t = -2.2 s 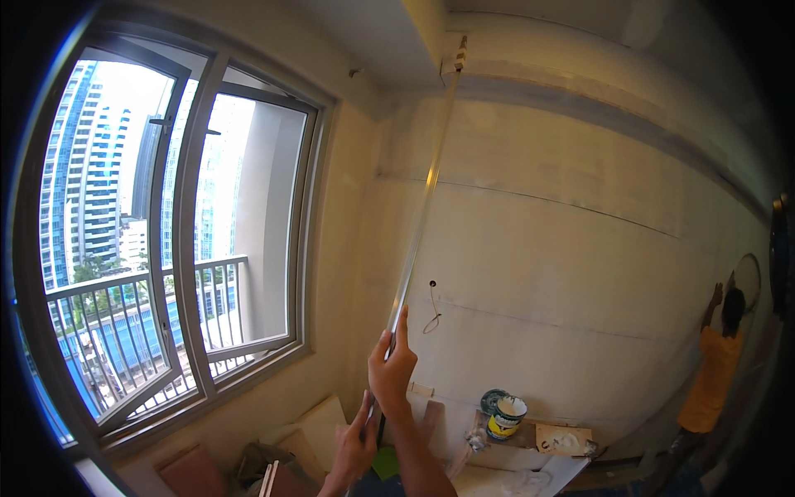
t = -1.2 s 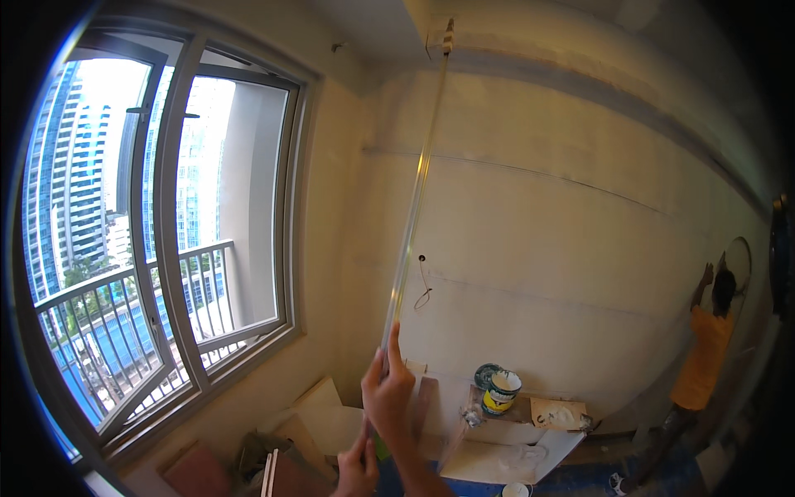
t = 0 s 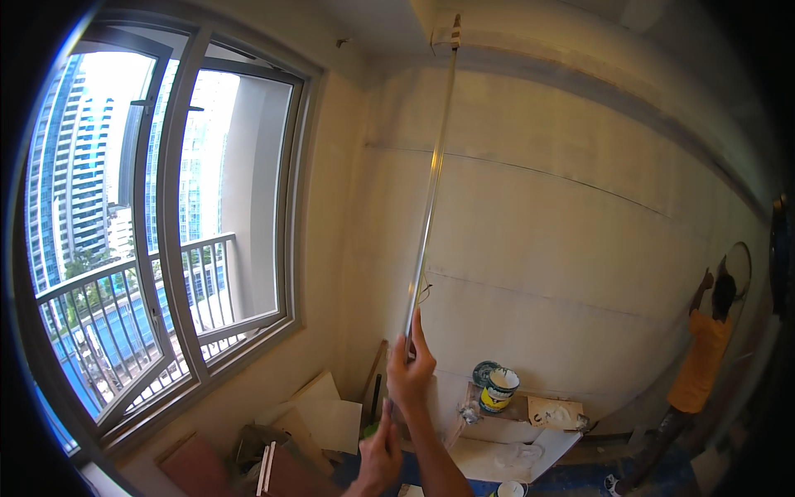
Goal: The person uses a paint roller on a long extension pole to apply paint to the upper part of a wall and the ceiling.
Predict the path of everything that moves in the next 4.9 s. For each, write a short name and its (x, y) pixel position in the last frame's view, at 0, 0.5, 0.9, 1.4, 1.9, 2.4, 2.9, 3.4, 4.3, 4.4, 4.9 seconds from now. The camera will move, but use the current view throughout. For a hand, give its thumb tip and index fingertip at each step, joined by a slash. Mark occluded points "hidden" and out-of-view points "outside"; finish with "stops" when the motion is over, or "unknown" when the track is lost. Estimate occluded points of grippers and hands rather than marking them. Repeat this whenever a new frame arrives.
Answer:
paint roller on long metal extension pole: (426, 230) (424, 236) (406, 185) (424, 251) (411, 248) (421, 257) (423, 252) (410, 218) (436, 192) (427, 204) (446, 229)
left hand: (396, 426)/(387, 399) (381, 443)/(375, 419) (372, 347)/(368, 320) (382, 461)/(377, 439) (370, 453)/(364, 432) (381, 476)/(377, 457) (378, 470)/(373, 452) (381, 370)/(376, 356) (413, 316)/(411, 312) (409, 351)/(404, 342) (419, 383)/(413, 369)
right hand: (404, 337)/(422, 310) (394, 359)/(411, 333) (386, 259)/(402, 232) (391, 384)/(408, 359) (380, 370)/(395, 345) (392, 407)/(406, 383) (388, 402)/(406, 379) (391, 286)/(410, 263) (423, 237)/(441, 215) (419, 269)/(436, 245) (430, 303)/(445, 280)

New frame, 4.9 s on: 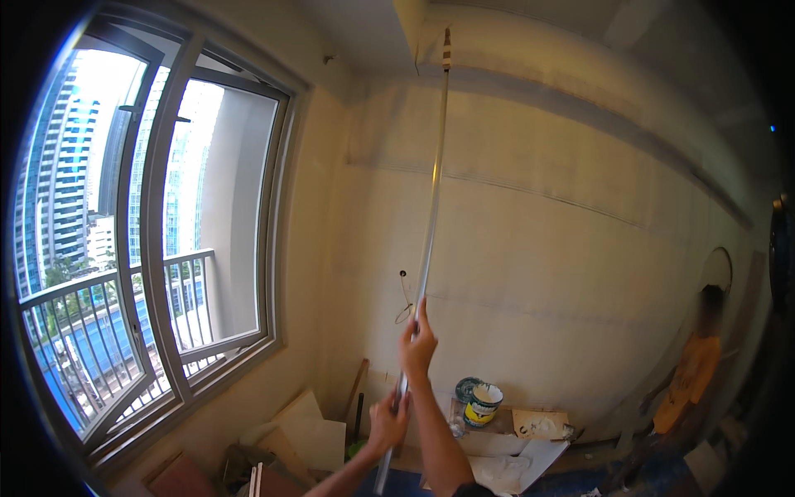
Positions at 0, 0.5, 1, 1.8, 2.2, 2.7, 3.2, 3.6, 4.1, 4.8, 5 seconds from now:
paint roller on long metal extension pole: (429, 248) (438, 275) (443, 224) (445, 236) (449, 270) (424, 255) (444, 220) (480, 266) (504, 270) (504, 254) (513, 237)
left hand: (406, 401)/(399, 388) (411, 461)/(402, 442) (426, 355)/(416, 344) (432, 371)/(421, 358) (413, 445)/(404, 428) (403, 421)/(395, 408) (422, 364)/(414, 360) (474, 412)/(468, 407) (491, 436)/(482, 426) outside outside
right hand: (415, 322)/(429, 299) (416, 398)/(429, 379) (430, 282)/(443, 260) (438, 298)/(451, 274) (421, 376)/(437, 352) (408, 351)/(423, 327) (431, 288)/(444, 267) (482, 358)/(495, 338) (503, 383)/(516, 358) (514, 331)/(512, 317) (519, 306)/(517, 293)

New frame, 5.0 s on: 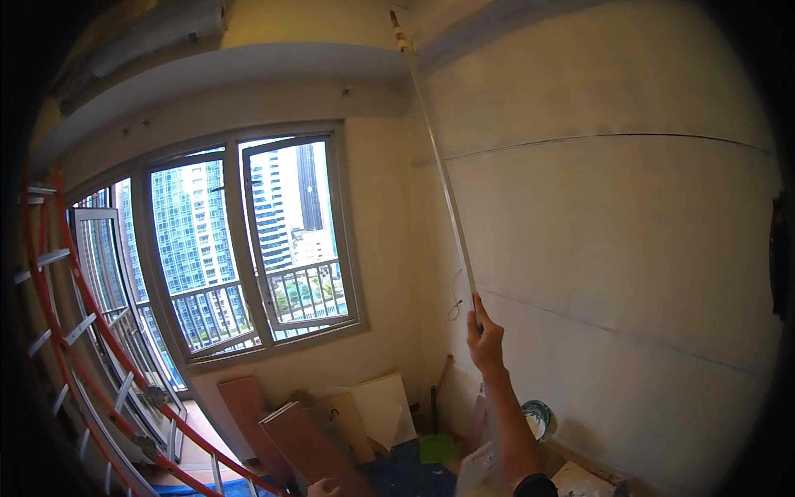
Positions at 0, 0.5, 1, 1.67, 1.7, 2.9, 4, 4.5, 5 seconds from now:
paint roller on long metal extension pole: (455, 217) (473, 187) (487, 207) (494, 268) (494, 270) (495, 232) (493, 272) (500, 261) (507, 193)
left hand: (338, 486)/(334, 478) (359, 488)/(352, 479) outside/(348, 496) outside outside outside outside outside outside
right hand: (471, 316)/(479, 296) (496, 272)/(501, 253) (522, 314)/(527, 294) (531, 411)/(536, 391) (532, 410)/(537, 390) (528, 348)/(532, 328) (531, 421)/(535, 403) (541, 406)/(544, 388) (532, 280)/(534, 262)

